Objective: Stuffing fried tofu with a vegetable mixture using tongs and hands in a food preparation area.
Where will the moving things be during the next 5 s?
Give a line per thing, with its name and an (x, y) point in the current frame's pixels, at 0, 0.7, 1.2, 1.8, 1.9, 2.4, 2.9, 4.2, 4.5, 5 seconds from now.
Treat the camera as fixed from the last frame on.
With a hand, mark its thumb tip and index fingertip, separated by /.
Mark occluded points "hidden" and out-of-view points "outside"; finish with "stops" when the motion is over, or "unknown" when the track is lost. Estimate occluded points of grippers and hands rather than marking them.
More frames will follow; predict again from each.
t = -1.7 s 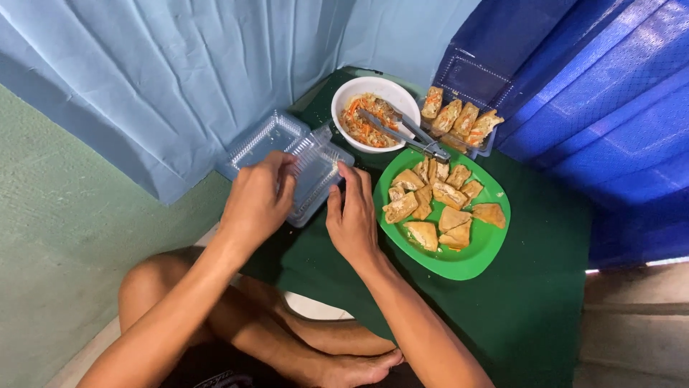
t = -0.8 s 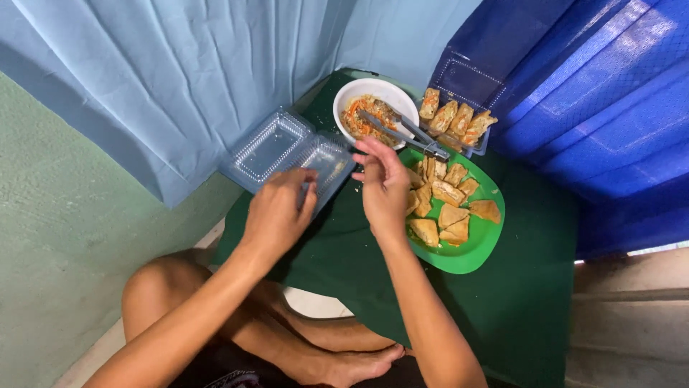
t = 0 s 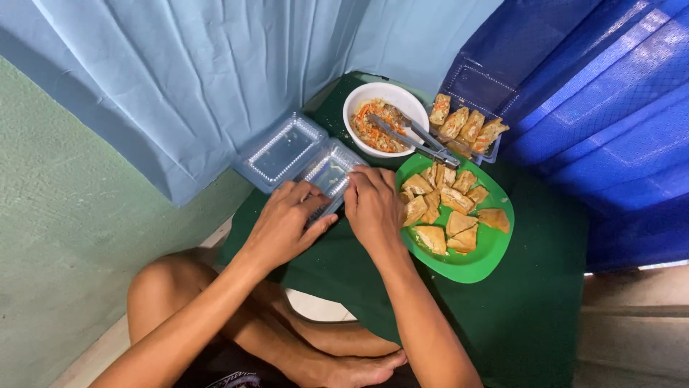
left hand: (333, 220)/(329, 205) (323, 211)/(326, 199) (320, 197)/(334, 182) (325, 203)/(331, 176) (324, 201)/(331, 172) (325, 210)/(331, 181) (323, 206)/(333, 173) (307, 183)/(318, 151) stops
right hand: (350, 181)/(351, 176) (376, 169)/(369, 160) (365, 181)/(360, 165) (365, 181)/(360, 162) (365, 181)/(359, 162) (365, 182)/(360, 160) (365, 182)/(360, 161) (338, 193)/(339, 195) (350, 185)/(343, 185) (337, 189)/(337, 188)

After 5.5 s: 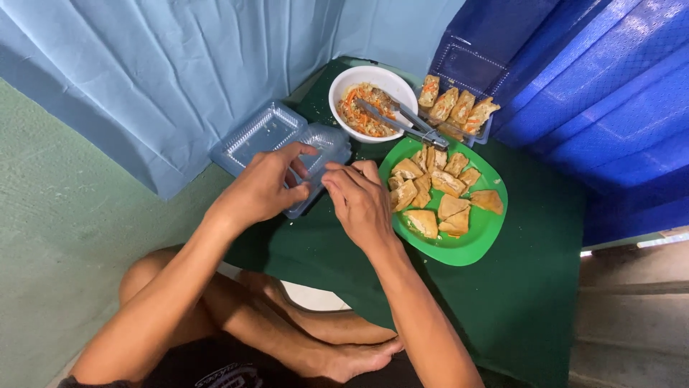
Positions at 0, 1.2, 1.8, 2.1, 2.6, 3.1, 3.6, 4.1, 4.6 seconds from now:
left hand: (304, 191)/(312, 154) (289, 171)/(299, 138) (289, 170)/(300, 141) (297, 169)/(301, 145) (303, 186)/(310, 159) (281, 162)/(294, 127) (298, 188)/(307, 155) (287, 174)/(289, 161) (281, 165)/(284, 158)
right hand: (324, 178)/(324, 182) (317, 192)/(309, 188) (312, 193)/(305, 189) (322, 182)/(314, 176) (326, 179)/(325, 167) (329, 180)/(327, 187) (326, 172)/(323, 174) (339, 190)/(320, 179) (335, 197)/(324, 169)

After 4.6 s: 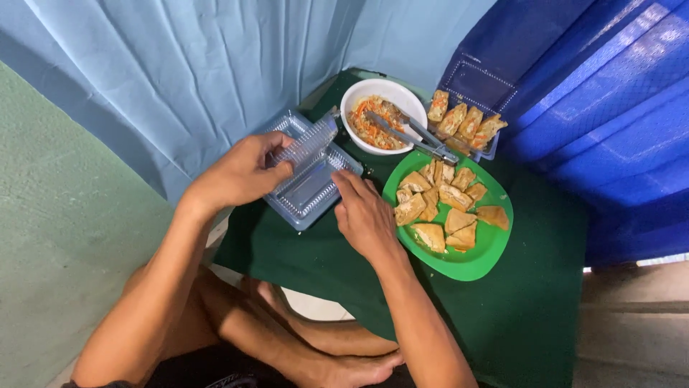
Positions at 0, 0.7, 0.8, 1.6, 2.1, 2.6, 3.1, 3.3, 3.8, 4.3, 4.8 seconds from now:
clear plastic clamshell containers: (296, 157) (302, 147) (303, 143) (304, 141) (300, 159) (295, 161) (296, 162) (298, 164) (305, 164) stops
left hand: (292, 171)/(295, 164) (297, 164)/(297, 161) (301, 158)/(297, 159) (310, 179)/(310, 159) (318, 207)/(315, 195) (321, 212)/(323, 199) (310, 201)/(314, 199) (307, 199)/(309, 202) stops
right hand: (344, 204)/(333, 176) (338, 205)/(322, 196) (338, 206)/(323, 197) (343, 202)/(334, 191) (345, 201)/(340, 193) (359, 193)/(355, 150) (355, 185)/(369, 147) (362, 174)/(366, 147) (373, 171)/(363, 149) (365, 175)/(368, 146) (363, 177)/(364, 149)

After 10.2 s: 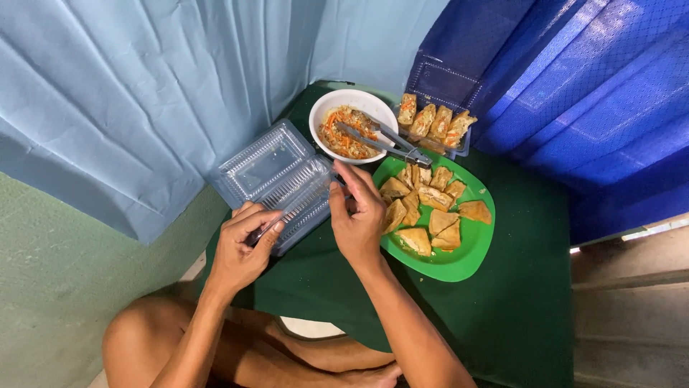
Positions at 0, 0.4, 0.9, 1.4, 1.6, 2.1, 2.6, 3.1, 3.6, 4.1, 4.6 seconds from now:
left hand: (283, 219)/(289, 215) (281, 219)/(288, 215) (286, 221)/(290, 223) (299, 228)/(297, 224) (304, 241)/(294, 210) (313, 227)/(302, 198) (328, 237)/(309, 197) (355, 179)/(341, 209) (378, 151)/(375, 147) (386, 206)/(388, 197) (378, 190)/(375, 180)
right hand: (339, 183)/(339, 157) (338, 185)/(336, 161) (339, 178)/(334, 172) (332, 189)/(321, 190) (341, 188)/(322, 175) (326, 205)/(313, 190) (329, 199)/(319, 173) (410, 158)/(404, 186) (435, 169)/(434, 167) (445, 169)/(440, 168) (405, 189)/(399, 183)

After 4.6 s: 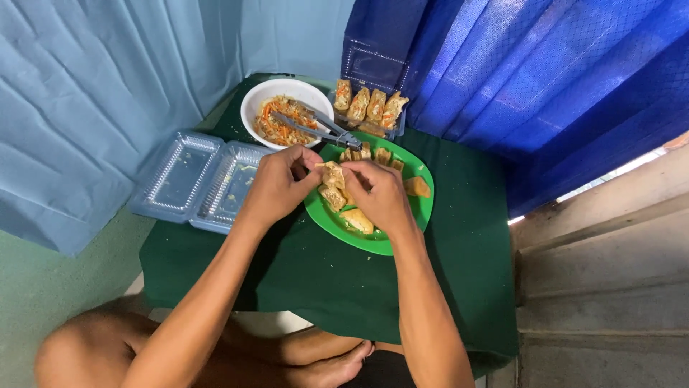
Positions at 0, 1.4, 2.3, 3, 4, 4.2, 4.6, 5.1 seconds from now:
metal tongs with gray tips: (319, 127) (306, 92) (313, 109) (326, 100) (299, 97) (321, 97) (327, 96) (334, 97)
fried tofu piece: (332, 175) (258, 102) stops
left hand: (321, 177)/(317, 168) (268, 110)/(253, 91) (266, 110)/(251, 93) (266, 110)/(251, 94) (265, 109)/(250, 91) (259, 107)/(246, 84) (247, 106)/(243, 77) (256, 114)/(248, 94)
right hand: (346, 173)/(340, 167) (318, 90)/(331, 76) (336, 97)/(334, 114) (345, 94)/(353, 96) (314, 94)/(320, 89) (339, 96)/(348, 89) (344, 96)/(357, 91) (354, 98)/(361, 92)

